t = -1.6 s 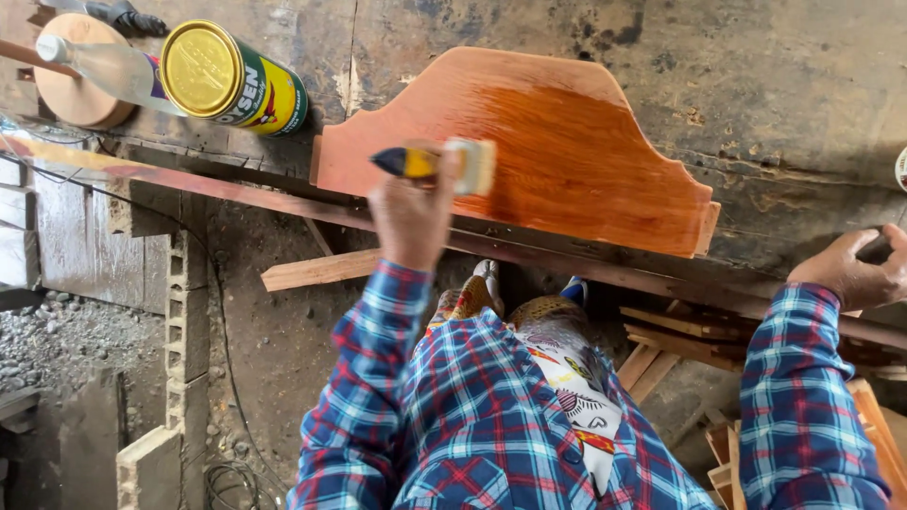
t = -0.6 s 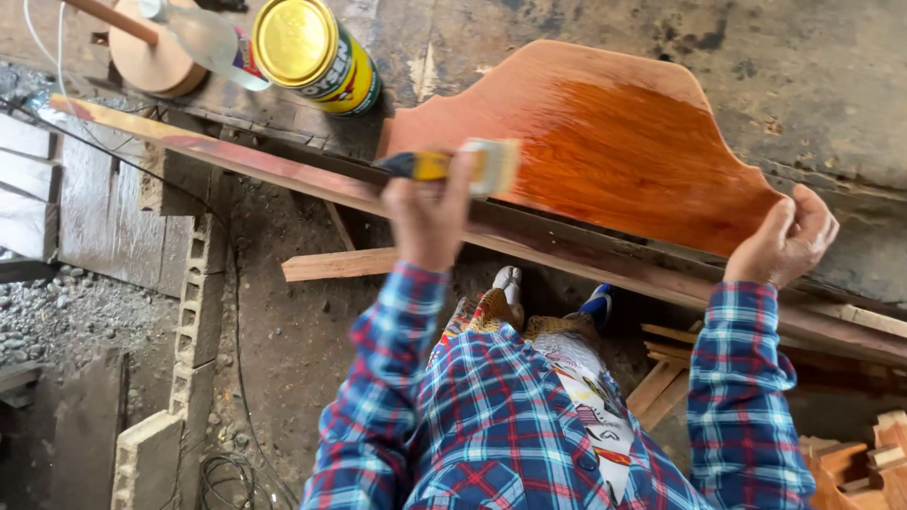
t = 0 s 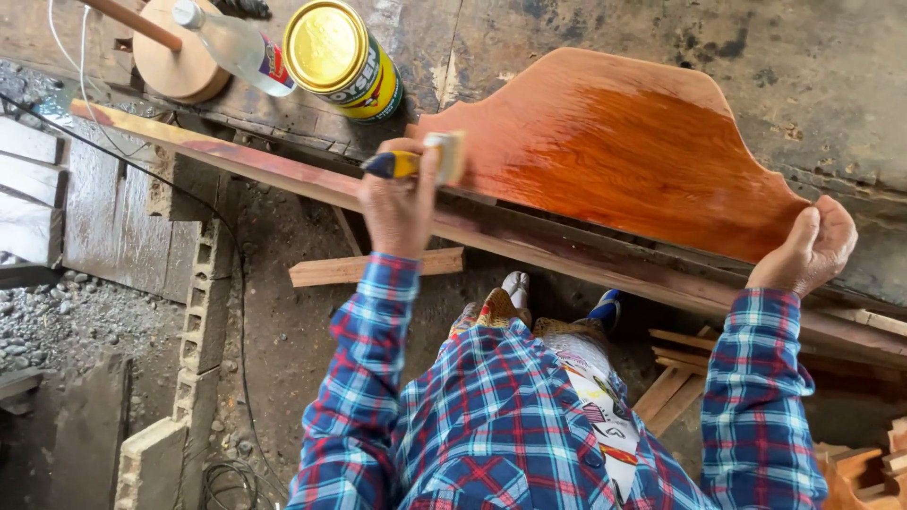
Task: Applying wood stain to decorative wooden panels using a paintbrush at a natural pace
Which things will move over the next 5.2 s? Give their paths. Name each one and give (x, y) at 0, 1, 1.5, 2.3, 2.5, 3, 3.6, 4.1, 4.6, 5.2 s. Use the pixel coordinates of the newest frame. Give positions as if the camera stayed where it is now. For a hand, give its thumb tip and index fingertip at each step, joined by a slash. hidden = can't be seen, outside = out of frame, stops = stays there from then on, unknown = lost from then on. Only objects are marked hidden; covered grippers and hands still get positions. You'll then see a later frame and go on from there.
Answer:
paintbrush with yellow and black handle: (418, 163) (568, 212) (427, 191) (465, 113) (595, 79) (624, 76) (724, 87) (697, 59) (534, 35) (571, 31)
left hand: (431, 149)/(426, 154) (585, 210)/(577, 208) (443, 182)/(434, 183) (481, 101)/(474, 101) (616, 70)/(607, 76) (641, 75)/(629, 78) (756, 86)/(721, 97) (723, 62)/(708, 62) (548, 24)/(539, 25) (583, 27)/(574, 27)

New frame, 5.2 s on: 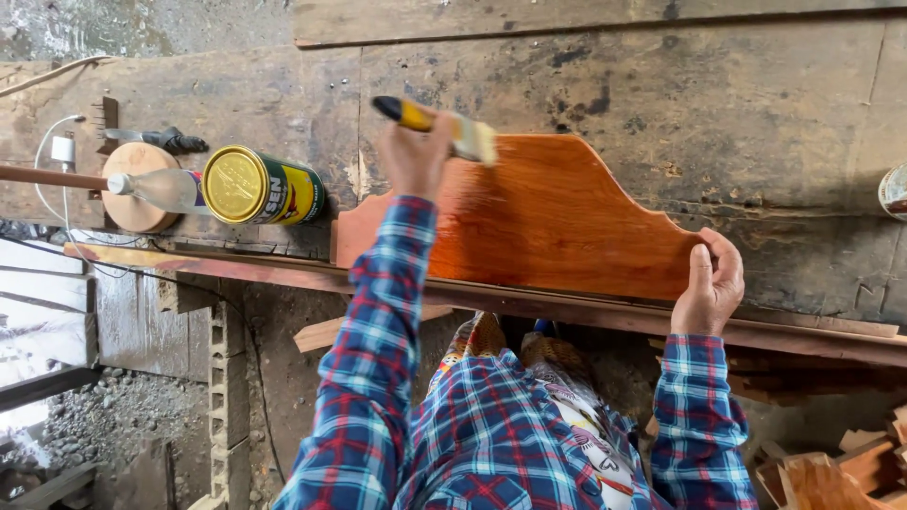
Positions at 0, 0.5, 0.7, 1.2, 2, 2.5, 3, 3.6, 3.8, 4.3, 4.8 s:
paintbrush with yellow and black handle: (438, 126) (491, 141) (417, 147) (479, 143) (435, 156) (463, 185) (369, 197) (381, 206) (418, 211) (647, 258) (376, 241)
left hand: (446, 121)/(440, 122) (504, 133)/(497, 141) (426, 135)/(420, 138) (491, 134)/(484, 140) (446, 148)/(440, 149) (478, 178)/(470, 179) (380, 185)/(373, 185) (391, 193)/(385, 201) (429, 202)/(426, 205) (664, 255)/(656, 257) (384, 223)/(378, 230)
right hand: (697, 246)/(703, 234) (701, 244)/(702, 230) (702, 243)/(703, 231) (705, 245)/(705, 231) (704, 245)/(717, 225) (705, 243)/(717, 223) (705, 242)/(714, 223) (704, 241)/(711, 224) (719, 238)/(718, 221) (785, 245)/(736, 216) (767, 241)/(727, 218)

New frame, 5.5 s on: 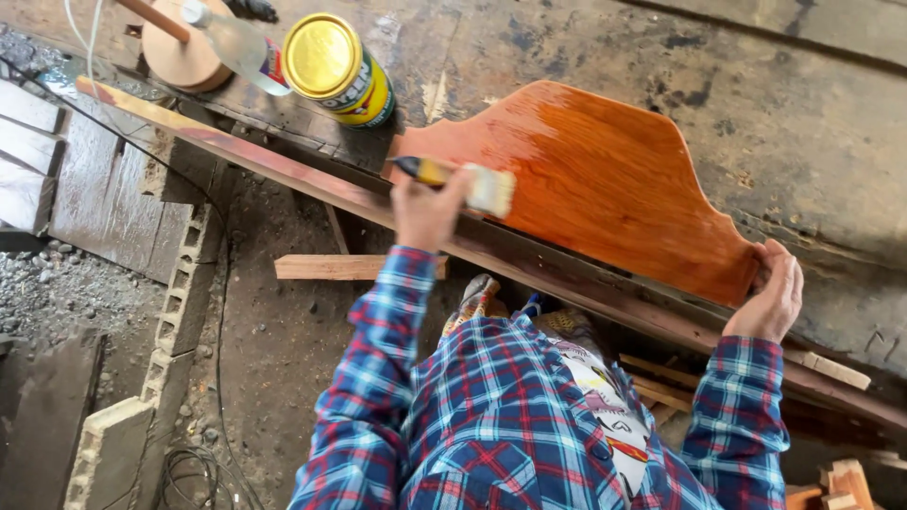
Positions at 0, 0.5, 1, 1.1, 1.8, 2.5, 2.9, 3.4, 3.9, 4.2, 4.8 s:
paintbrush with yellow and black handle: (453, 180) (478, 183) (358, 161) (437, 167) (370, 159) (410, 159) (446, 178) (456, 181) (452, 186) (479, 205) (523, 202)
curved decorative wooden panel: (584, 188) (586, 192) (587, 189) (589, 189) (583, 186) (578, 201) (576, 202) (588, 208) (625, 227) stops
left hand: (467, 168)/(461, 169) (493, 176)/(483, 180) (375, 151)/(368, 157) (450, 162)/(441, 164) (381, 147)/(373, 152) (424, 150)/(415, 150) (459, 168)/(455, 175) (468, 170)/(463, 175) (464, 178)/(461, 183) (494, 201)/(485, 201) (538, 201)/(528, 200)
right hand: (786, 259)/(768, 243) (784, 258)/(768, 243) (780, 257)/(763, 243) (779, 256)/(763, 242) (759, 254)/(760, 242) (673, 334)/(737, 284) (667, 325)/(735, 279) (682, 332)/(744, 294) (718, 349)/(784, 315) (718, 347)/(786, 308) (719, 346)/(811, 308)

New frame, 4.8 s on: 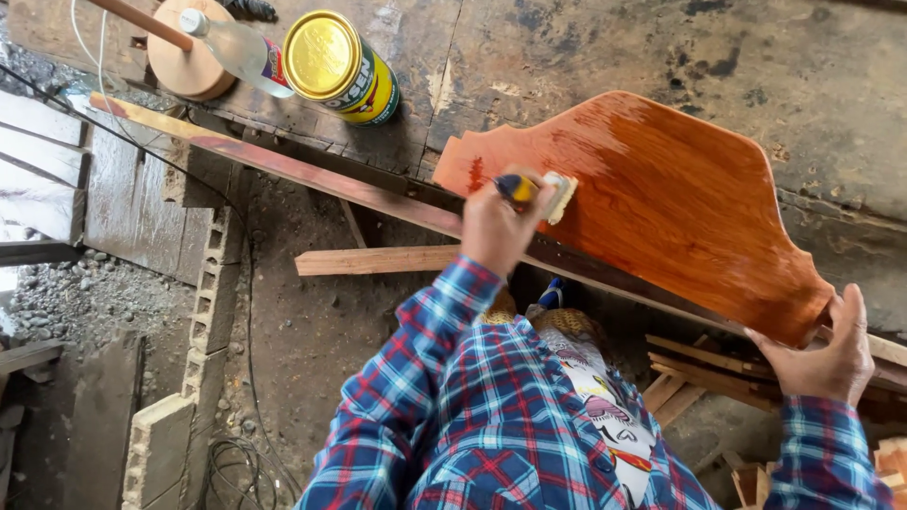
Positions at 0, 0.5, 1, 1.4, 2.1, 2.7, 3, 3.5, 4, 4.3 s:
paintbrush with yellow and black handle: (537, 194) (444, 175) (416, 178) (481, 192) (580, 188) (490, 153) (579, 164) (488, 140) (412, 145) (497, 196)
left hand: (553, 192)/(542, 192) (460, 166)/(450, 170) (424, 168)/(423, 177) (496, 188)/(489, 187) (590, 181)/(580, 182) (506, 141)/(495, 147) (595, 162)/(585, 161) (501, 132)/(491, 131) (427, 133)/(419, 144) (508, 193)/(501, 193)

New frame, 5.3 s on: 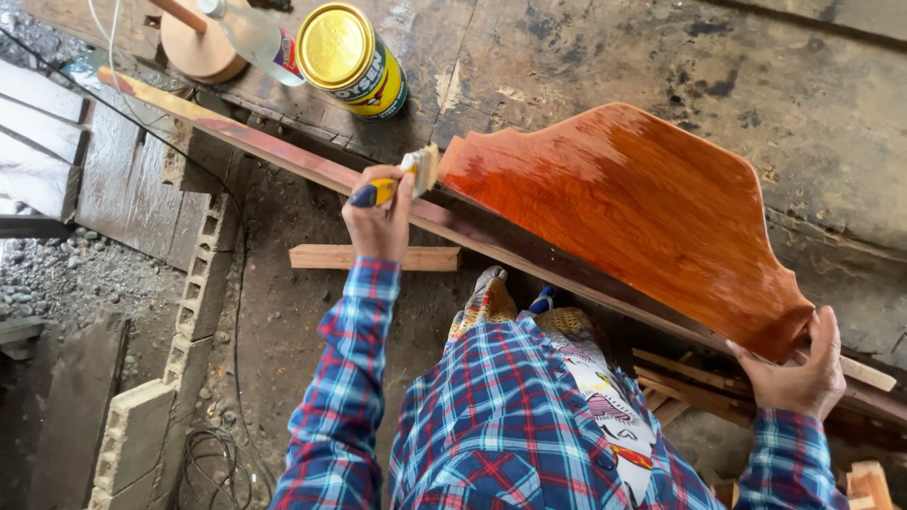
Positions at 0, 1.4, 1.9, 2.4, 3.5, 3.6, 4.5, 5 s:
paintbrush with yellow and black handle: (397, 183) (507, 153) (609, 173) (451, 125) (531, 155) (508, 148) (424, 123) (630, 179)
left hand: (405, 175)/(404, 179) (520, 145)/(511, 151) (627, 169)/(618, 167) (462, 113)/(456, 119) (546, 149)/(538, 148) (520, 142)/(513, 140) (434, 116)/(426, 115) (646, 178)/(636, 179)
right hand: (732, 341)/(826, 310) (733, 338)/(822, 310) (732, 343)/(818, 311) (732, 341)/(817, 311) (734, 341)/(841, 298) (738, 344)/(831, 298) (644, 300)/(703, 264) (622, 327)/(675, 306)

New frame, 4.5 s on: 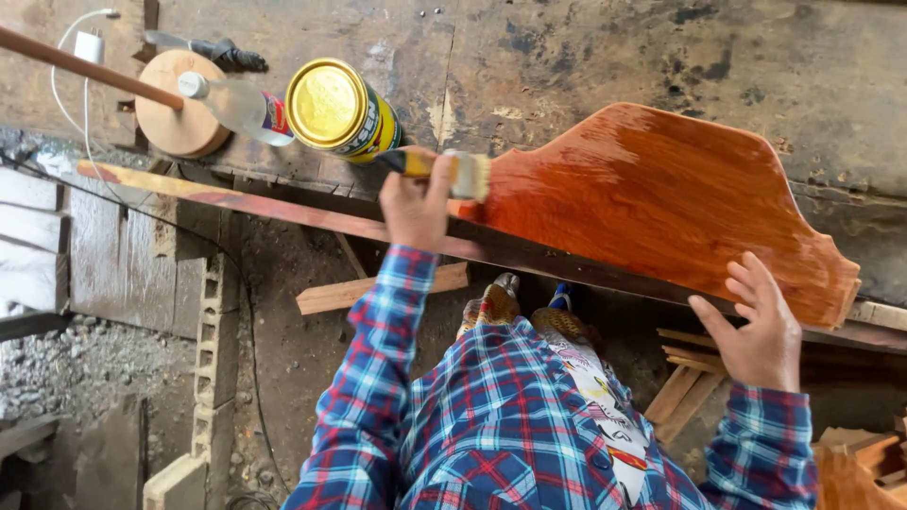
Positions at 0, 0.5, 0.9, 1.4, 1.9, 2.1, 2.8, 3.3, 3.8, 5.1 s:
paintbrush with yellow and black handle: (437, 169) (659, 185) (533, 173) (693, 242) (779, 274) (643, 248) (596, 172) (516, 123) (564, 136) (712, 175)
left hand: (446, 160)/(437, 160) (677, 182)/(664, 184) (542, 166)/(534, 161) (708, 236)/(700, 235) (794, 272)/(780, 268) (652, 239)/(644, 244) (613, 169)/(605, 172) (529, 117)/(525, 119) (576, 128)/(567, 129) (702, 180)/(710, 162)
right hand: (696, 303)/(749, 255) (680, 333)/(728, 301) (710, 336)/(760, 309) (830, 357)/(881, 332) (902, 355)/outside (895, 328)/outside (819, 313)/(859, 289) (795, 329)/(832, 306) (808, 328)/(850, 305) (829, 344)/(874, 320)

